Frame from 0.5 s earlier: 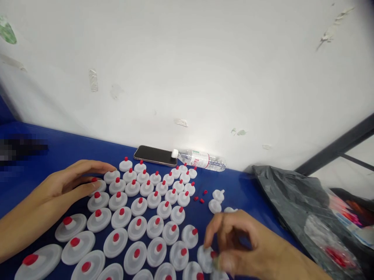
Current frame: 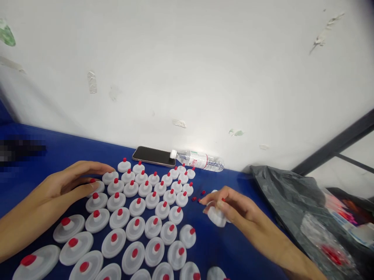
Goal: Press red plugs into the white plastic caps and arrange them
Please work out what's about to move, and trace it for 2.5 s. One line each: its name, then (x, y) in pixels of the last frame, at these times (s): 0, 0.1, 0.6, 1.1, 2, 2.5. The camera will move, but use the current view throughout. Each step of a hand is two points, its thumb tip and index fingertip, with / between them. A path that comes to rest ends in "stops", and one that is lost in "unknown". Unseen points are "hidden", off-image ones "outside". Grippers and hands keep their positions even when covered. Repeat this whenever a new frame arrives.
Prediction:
white plastic cap with red plug: (217, 215) (215, 213) (227, 214) hidden hidden hidden
right hand: (216, 204)/(213, 213) (217, 199)/(213, 209) (222, 193)/(223, 219) (209, 220)/(219, 242) (221, 205)/(211, 220) (210, 213)/(214, 235)

